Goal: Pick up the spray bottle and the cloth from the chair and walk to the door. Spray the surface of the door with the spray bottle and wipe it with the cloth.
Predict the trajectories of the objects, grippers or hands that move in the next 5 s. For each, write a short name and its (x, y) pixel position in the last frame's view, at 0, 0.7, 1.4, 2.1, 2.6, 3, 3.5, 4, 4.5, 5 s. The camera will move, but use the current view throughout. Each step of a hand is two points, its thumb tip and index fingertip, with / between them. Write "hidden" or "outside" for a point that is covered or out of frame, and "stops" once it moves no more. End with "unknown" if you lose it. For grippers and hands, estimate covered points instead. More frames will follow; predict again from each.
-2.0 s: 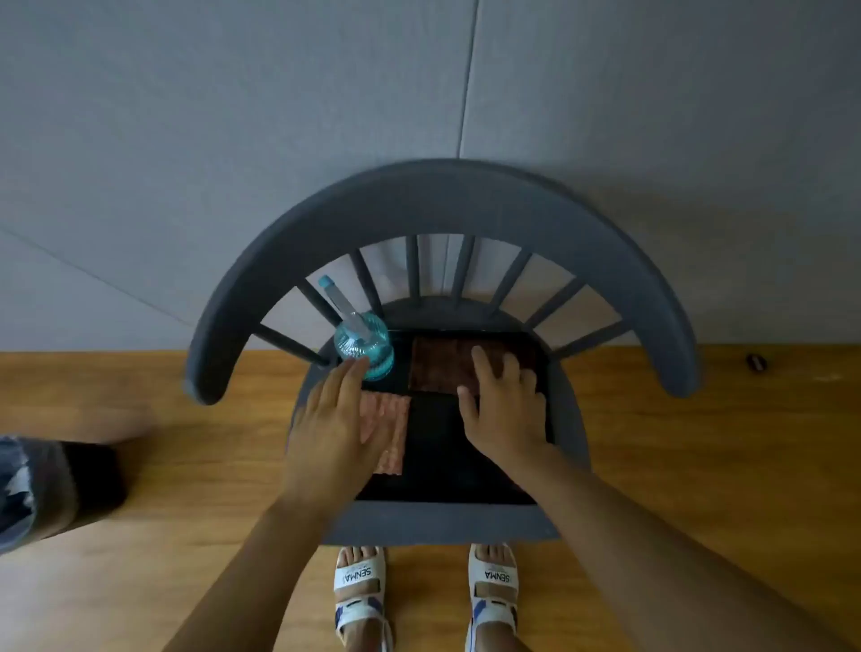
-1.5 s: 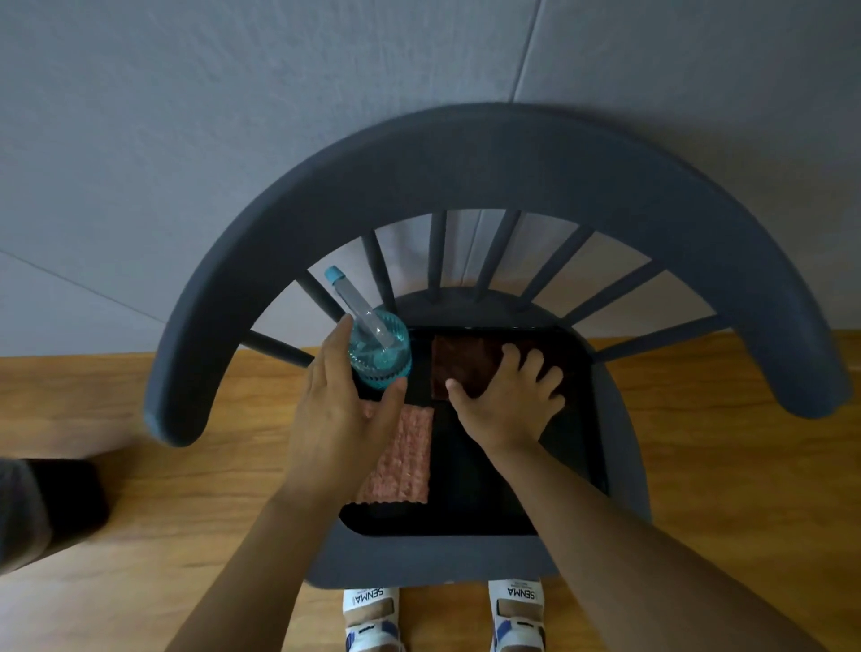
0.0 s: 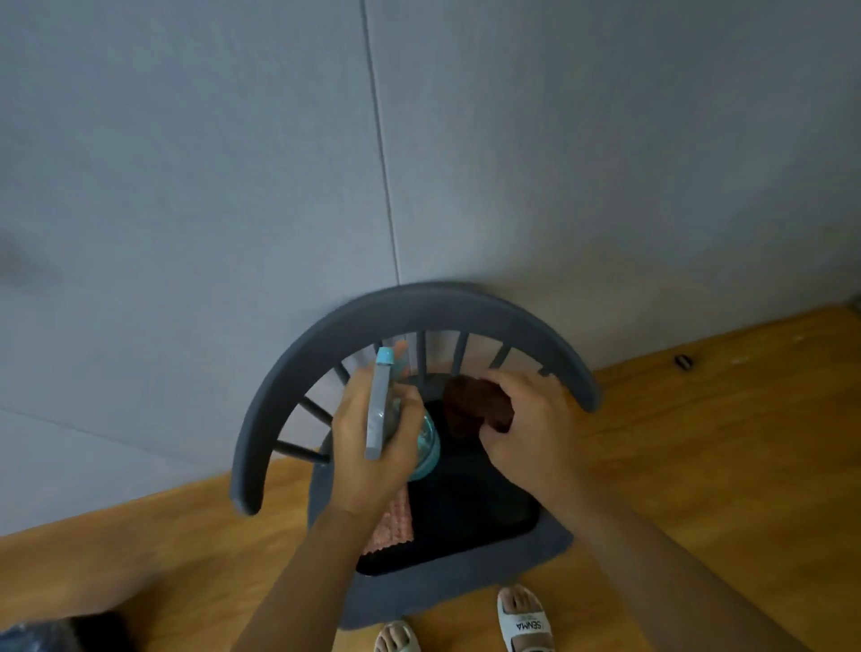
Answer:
dark brown cloth: (476, 406) outside hidden hidden hidden hidden hidden hidden hidden hidden
right hand: (487, 423)/(478, 380) outside unknown

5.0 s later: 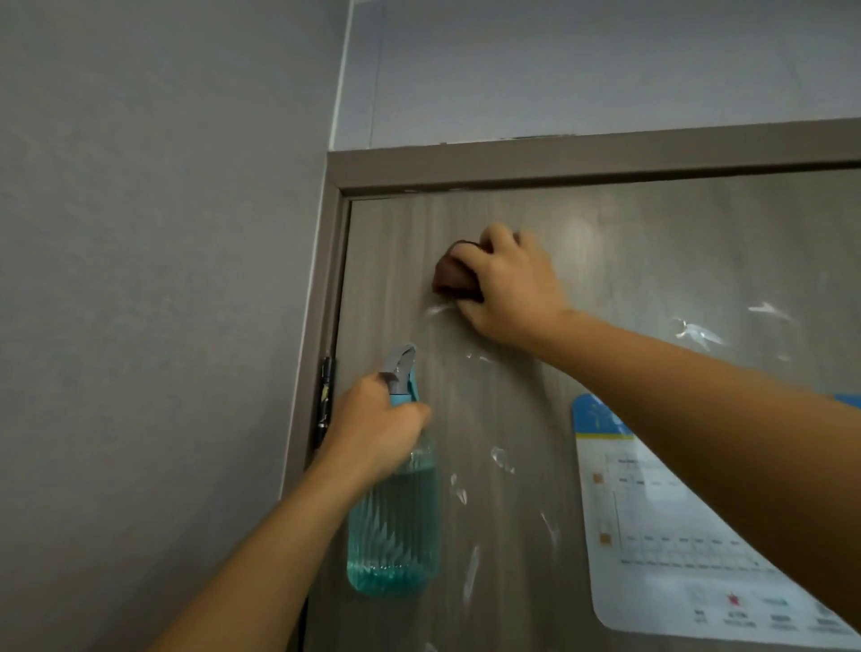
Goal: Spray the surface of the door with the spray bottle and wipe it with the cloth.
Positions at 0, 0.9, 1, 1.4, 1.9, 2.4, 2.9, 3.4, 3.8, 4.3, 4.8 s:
teal spray bottle: (396, 491) (381, 488) (385, 489) (392, 486) (443, 504) (522, 481) (484, 453) (408, 454) (414, 461) (413, 461) (404, 474)
dark brown cloth: (461, 272) (442, 283) (421, 333) (426, 331) (522, 268) (606, 261) (579, 274) (549, 313) (522, 338) (500, 323) (489, 314)
left hand: (422, 412)/(418, 408) (399, 409)/(388, 407) (404, 408)/(392, 401) (407, 405)/(392, 402) (475, 428)/(464, 421) (546, 404)/(532, 401) (508, 372)/(499, 362) (428, 383)/(420, 385) (434, 390)/(422, 386) (439, 395)/(419, 385) (425, 409)/(411, 404)
right hand: (452, 298)/(458, 254) (424, 301)/(430, 266) (410, 354)/(407, 322) (416, 357)/(413, 309) (511, 284)/(518, 235) (584, 270)/(607, 227) (565, 287)/(573, 240) (543, 328)/(533, 282) (510, 348)/(513, 312) (487, 331)/(496, 294) (476, 324)/(490, 290)

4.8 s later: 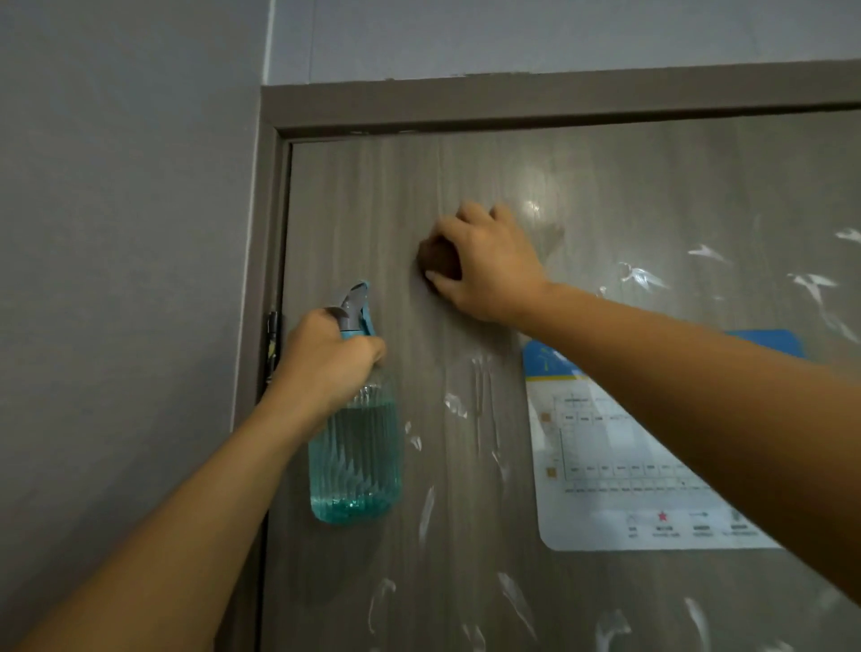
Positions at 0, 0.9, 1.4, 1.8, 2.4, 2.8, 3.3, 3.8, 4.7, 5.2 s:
teal spray bottle: (355, 423) outside outside outside outside outside outside outside (596, 438) (620, 434)
dark brown cloth: (441, 262) (487, 433) (471, 369) (474, 384) (442, 377) (430, 534) (389, 530) (419, 467) (768, 260) (742, 250)
left hand: (376, 359)/(359, 354) (438, 555)/(438, 527) (388, 548)/(385, 520) (379, 563)/(380, 539) (391, 610)/(403, 574) (349, 612)/(355, 566) (332, 633)/(341, 574) (375, 592)/(379, 543) (625, 365)/(616, 348) (645, 366)/(624, 362)
right hand: (427, 272)/(441, 238) (480, 461)/(476, 415) (459, 387)/(473, 339) (464, 393)/(470, 353) (435, 392)/(443, 348) (436, 575)/(419, 518) (399, 571)/(380, 513) (425, 504)/(411, 441) (746, 281)/(768, 236) (723, 272)/(742, 226)

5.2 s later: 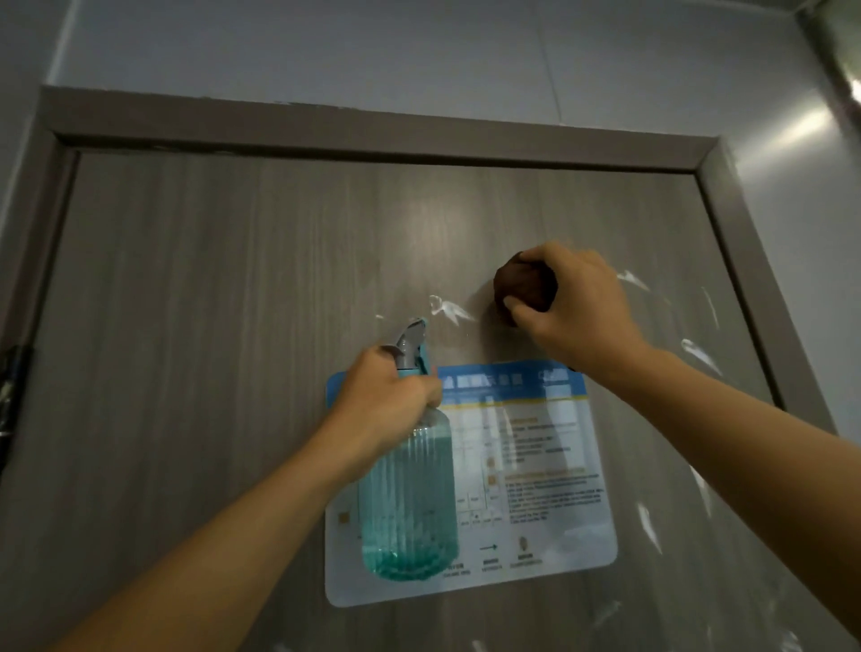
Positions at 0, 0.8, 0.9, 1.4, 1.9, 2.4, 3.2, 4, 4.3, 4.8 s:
teal spray bottle: (408, 470) (359, 478) (360, 479) (363, 480) (370, 490) (373, 484) (377, 489) (390, 489) (488, 465) (499, 438)
dark brown cloth: (525, 286) (447, 325) (451, 321) (429, 314) (415, 328) (416, 329) (427, 334) (545, 273) (584, 264) (568, 253)
left hand: (433, 398)/(420, 395) (380, 404)/(373, 390) (381, 404)/(373, 392) (386, 404)/(379, 392) (378, 409)/(394, 380) (387, 411)/(377, 399) (388, 410)/(390, 395) (426, 413)/(420, 398) (521, 387)/(497, 393) (523, 371)/(500, 372)
right hand: (510, 306)/(524, 265) (458, 351)/(437, 318) (462, 344)/(438, 310) (436, 329)/(415, 299) (416, 343)/(396, 314) (416, 340)/(396, 315) (427, 346)/(404, 318) (530, 289)/(528, 250) (568, 280)/(576, 240) (555, 265)/(568, 225)

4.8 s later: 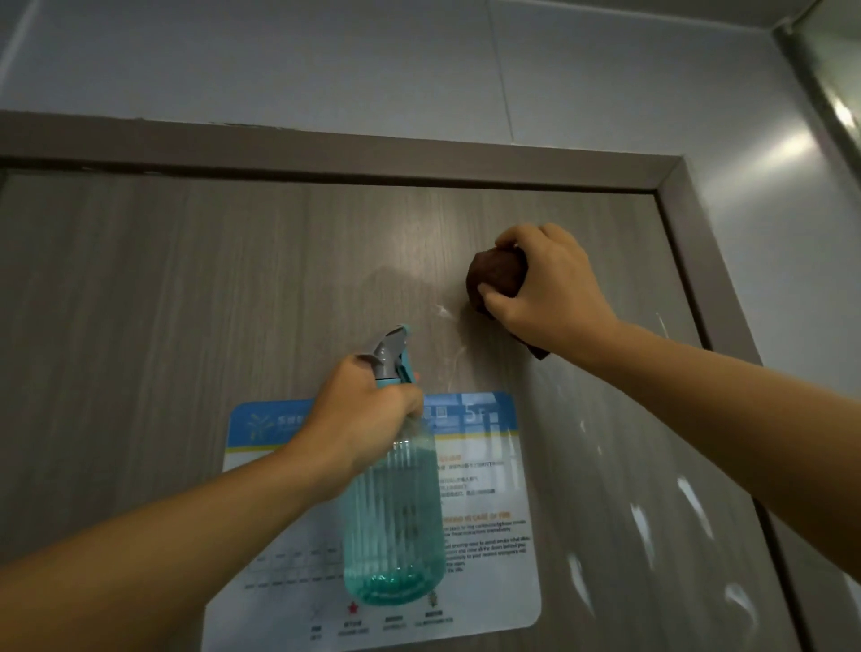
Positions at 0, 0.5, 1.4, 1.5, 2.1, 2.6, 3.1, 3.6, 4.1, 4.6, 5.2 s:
teal spray bottle: (393, 484) (361, 499) (362, 507) (361, 505) (395, 504) (519, 497) (478, 497) (475, 503) (479, 503) (485, 502) (506, 498)
dark brown cloth: (498, 278) (452, 312) (481, 370) (469, 372) (506, 360) (626, 318) (582, 279) (562, 288) (550, 387) (638, 258) (628, 269)
left hand: (423, 409)/(405, 408) (390, 420)/(392, 404) (393, 435)/(392, 411) (394, 432)/(386, 411) (431, 432)/(413, 411) (545, 420)/(522, 421) (502, 427)/(490, 415) (509, 431)/(495, 411) (506, 433)/(506, 405) (512, 432)/(520, 398) (543, 431)/(519, 409)
right hand: (483, 291)/(498, 248) (446, 338)/(442, 294) (478, 395)/(461, 379) (463, 389)/(449, 374) (495, 377)/(487, 353) (609, 338)/(608, 298) (567, 280)/(578, 249) (543, 290)/(551, 265) (554, 419)/(525, 364) (623, 281)/(645, 232) (608, 286)/(636, 239)

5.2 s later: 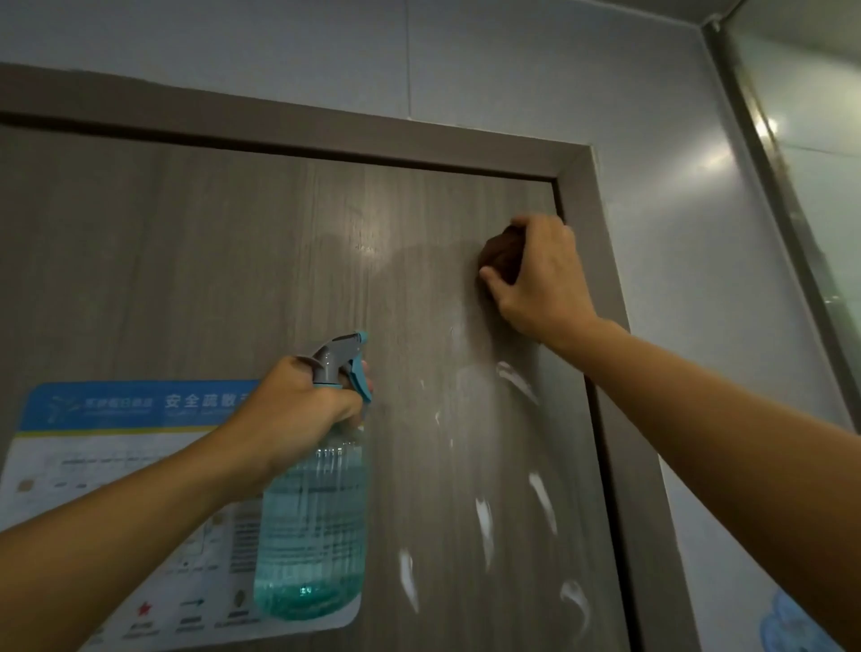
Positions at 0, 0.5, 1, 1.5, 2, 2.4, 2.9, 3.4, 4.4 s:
teal spray bottle: (315, 492) (325, 488) (483, 483) (487, 468) (343, 467) (309, 507) stops
dark brown cloth: (503, 257) (524, 266) (540, 279) (552, 311) (539, 316) (535, 330) (532, 335) (511, 351) (550, 293)
left hand: (360, 421)/(359, 398) (358, 418)/(385, 390) (520, 408)/(510, 397) (517, 391)/(505, 385) (378, 400)/(386, 374) (369, 423)/(359, 393) (342, 444)/(368, 403) (360, 447)/(348, 410) (343, 440)/(368, 393)
right hand: (482, 273)/(513, 225) (508, 281)/(524, 243) (550, 295)/(535, 255) (558, 338)/(538, 300) (528, 333)/(534, 296) (526, 345)/(532, 309) (521, 353)/(524, 315) (504, 376)/(510, 320) (513, 308)/(564, 255)

